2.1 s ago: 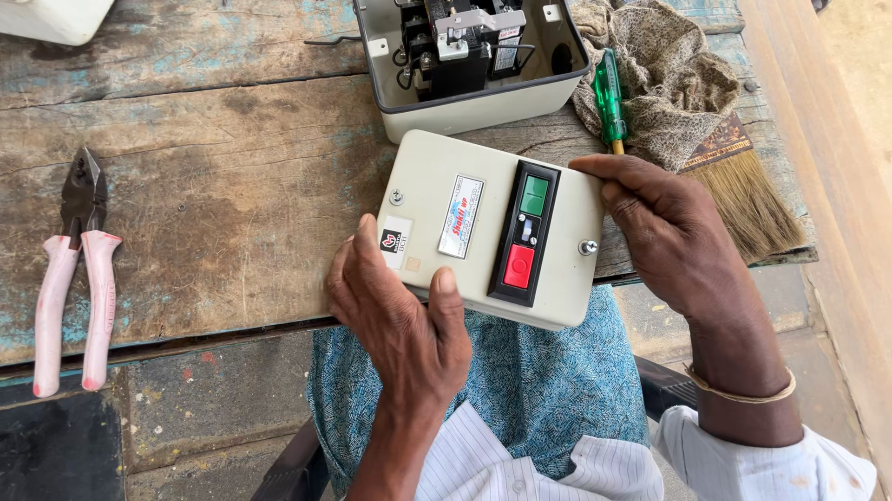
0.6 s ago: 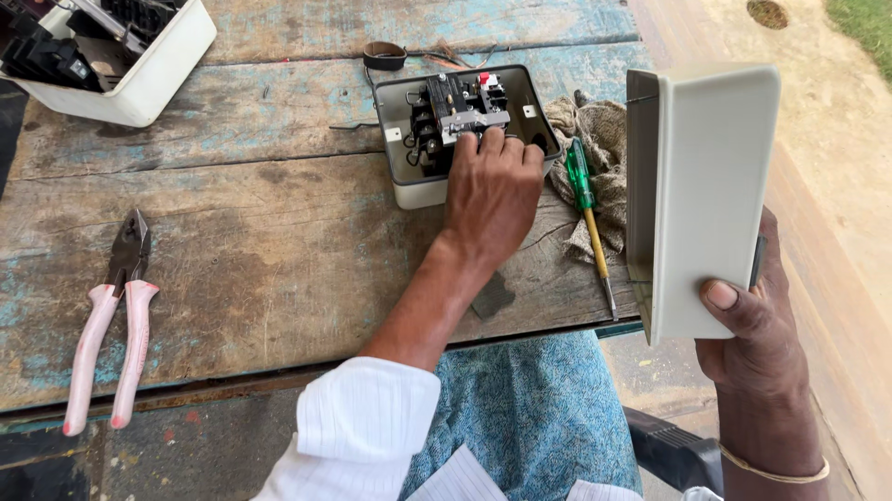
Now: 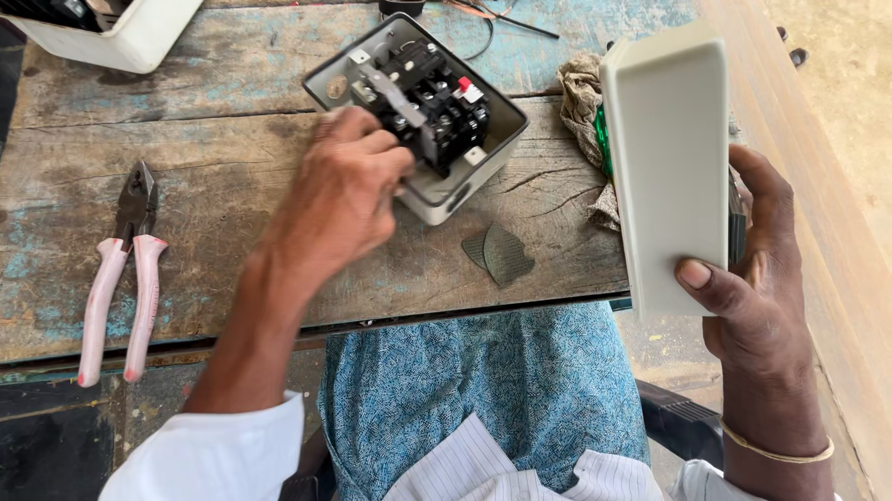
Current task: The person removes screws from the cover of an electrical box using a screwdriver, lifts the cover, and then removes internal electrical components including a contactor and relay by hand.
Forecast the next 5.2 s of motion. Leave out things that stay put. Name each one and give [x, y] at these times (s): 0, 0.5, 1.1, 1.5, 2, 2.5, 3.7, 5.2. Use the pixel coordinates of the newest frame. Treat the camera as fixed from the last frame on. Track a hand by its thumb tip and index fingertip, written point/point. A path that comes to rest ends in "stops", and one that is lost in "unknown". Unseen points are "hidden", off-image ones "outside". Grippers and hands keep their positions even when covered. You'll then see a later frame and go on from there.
beige box cover with red and green buttons: [672, 174] [680, 168] [655, 169] [625, 166] [624, 164] [496, 199] [442, 211] [491, 193]
beige electrical box base with black contactor: [415, 118] [387, 110] [387, 110] [397, 129] [422, 202] [388, 247] [370, 268] [421, 229]
dark grey sandpaper scrap: [499, 255] [504, 252] [553, 176] [553, 176] [553, 176] hidden hidden hidden
left hand: [395, 170]/[407, 175] [565, 331]/[484, 248] [495, 216]/[461, 145] [346, 146]/[272, 66] [381, 238]/[291, 164] [300, 148]/[376, 144] [381, 170]/[395, 174] [438, 117]/[419, 106]
right hand: [665, 260]/[731, 142] [664, 258]/[738, 143] [671, 251]/[732, 138] [633, 240]/[705, 136] [639, 242]/[705, 133] [504, 302]/[573, 161] [458, 320]/[509, 169] [570, 236]/[564, 236]

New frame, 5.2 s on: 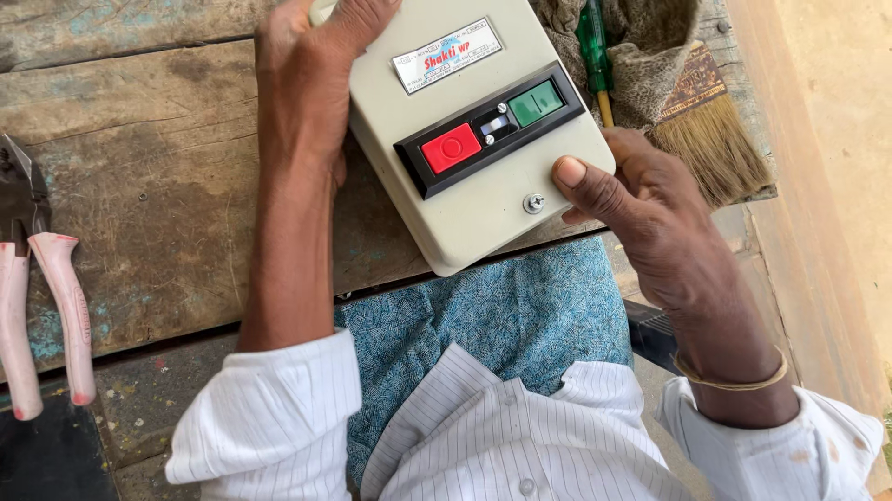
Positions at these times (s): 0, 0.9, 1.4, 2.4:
beige box cover with red and green buttons: [463, 114] [468, 101] [455, 100] [482, 104]
beige electrical box base with black contactor: [383, 174] [398, 195] [401, 195] [466, 232]
left hand: [385, 7]/outside [358, 26]/outside [352, 18]/outside outside
right hand: [568, 167]/[550, 162] [616, 130]/[635, 57] unknown

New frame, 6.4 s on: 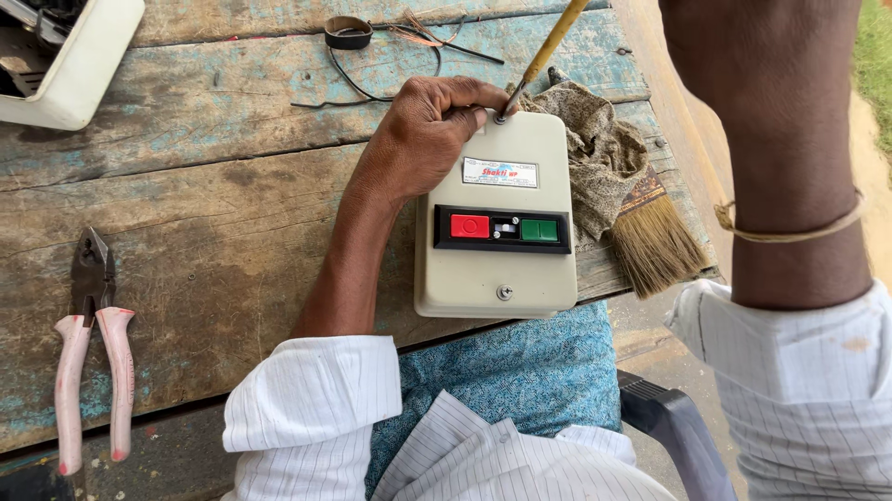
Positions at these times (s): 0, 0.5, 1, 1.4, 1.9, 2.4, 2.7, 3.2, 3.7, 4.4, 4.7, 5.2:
green-handled screwdriver with yellow shaft: hidden hidden hidden [569, 33] [549, 31] outside outside [560, 4] [563, 10] [565, 10] [573, 3] [567, 16]
left hand: [484, 114]/[511, 104] [483, 114]/[510, 105] [484, 114]/[512, 109] [484, 112]/[515, 107] [483, 111]/[513, 107] [551, 66]/[535, 79] [538, 73]/[539, 90] [545, 82]/[544, 95] [542, 94]/[541, 100] [536, 99]/[537, 98] stops

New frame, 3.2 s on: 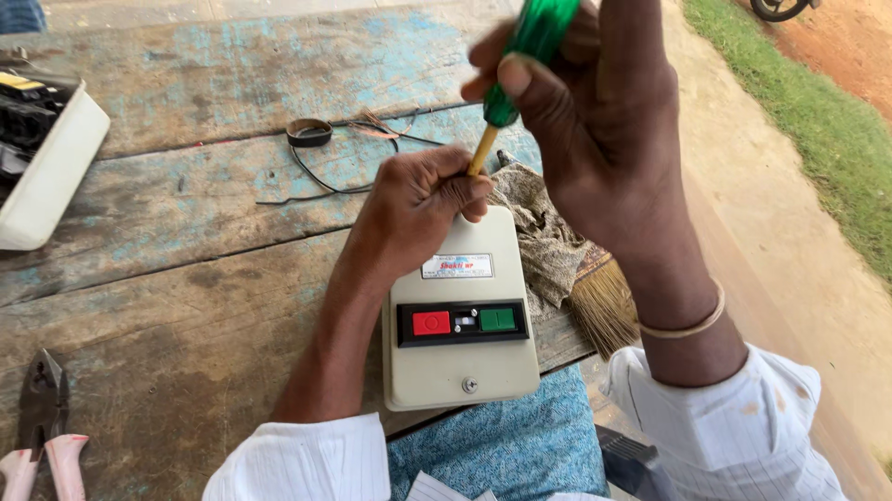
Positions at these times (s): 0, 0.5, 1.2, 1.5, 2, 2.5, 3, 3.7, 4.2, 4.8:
right hand: [508, 85]/outside [487, 75]/outside [514, 88]/outside [523, 74]/outside [501, 57]/outside [523, 92]/[554, 28] [525, 76]/[568, 20] [507, 65]/[554, 10] [501, 58]/[545, 14] [502, 96]/[529, 51]

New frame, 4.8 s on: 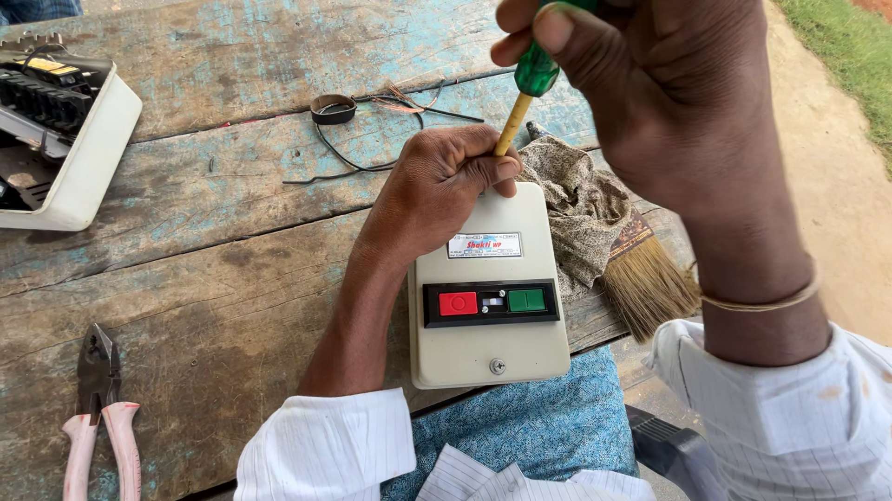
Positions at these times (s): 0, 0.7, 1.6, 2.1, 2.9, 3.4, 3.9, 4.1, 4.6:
green-handled screwdriver with yellow shaft: [525, 96] [529, 91] [516, 111] [529, 111] [522, 117] [523, 110] [532, 130] [542, 200] [559, 314]
left hand: [513, 163]/[512, 177] [515, 174]/[494, 170] [512, 173]/[502, 176] [517, 182]/[503, 179] [518, 183]/[502, 185] [502, 173]/[508, 183] [514, 203]/[513, 200] [525, 282]/[533, 258] [554, 388]/[565, 322]
right hand: [530, 66]/[560, 15] [534, 65]/[561, 20] [522, 85]/[555, 17] [535, 69]/outside [572, 70]/outside [542, 64]/outside [534, 137]/[502, 70] [534, 263]/[503, 211] [556, 382]/[523, 352]

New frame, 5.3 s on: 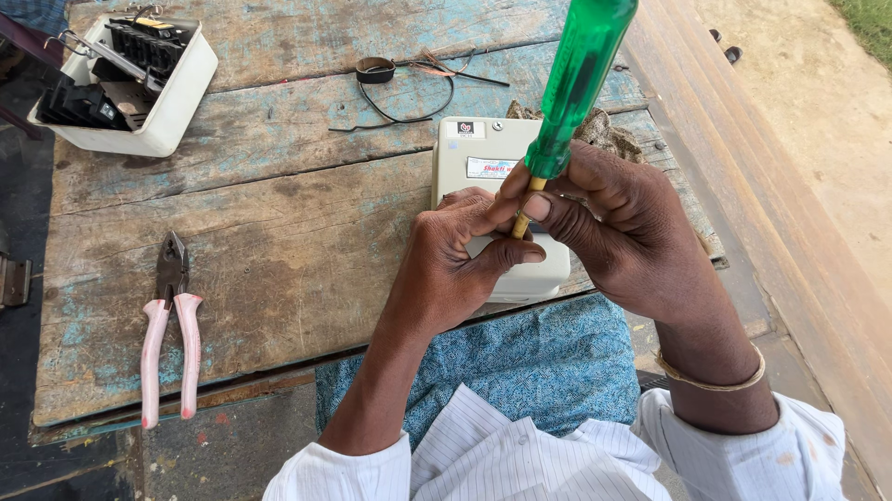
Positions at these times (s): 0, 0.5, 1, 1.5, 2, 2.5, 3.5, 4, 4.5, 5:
green-handled screwdriver with yellow shaft: [541, 174] [541, 189] [565, 191] [550, 189] [561, 190] [545, 190] [533, 187] [541, 199] [543, 191] [531, 190]
left hand: [540, 258]/[543, 198] [546, 265]/[536, 218] [542, 262]/[543, 225] [538, 260]/[528, 222] [533, 255]/[531, 229] [536, 254]/[536, 237] [535, 251]/[536, 213] [536, 259]/[541, 205] [538, 260]/[535, 218] [539, 246]/[532, 209]
right hand: [532, 210]/[509, 190] [538, 224]/[513, 198] [515, 234]/[519, 218] [519, 229]/[528, 189] [520, 235]/[512, 220] [513, 235]/[520, 212] [507, 224]/[527, 199] [521, 234]/[523, 211] [509, 225]/[520, 204] [502, 228]/[519, 202]

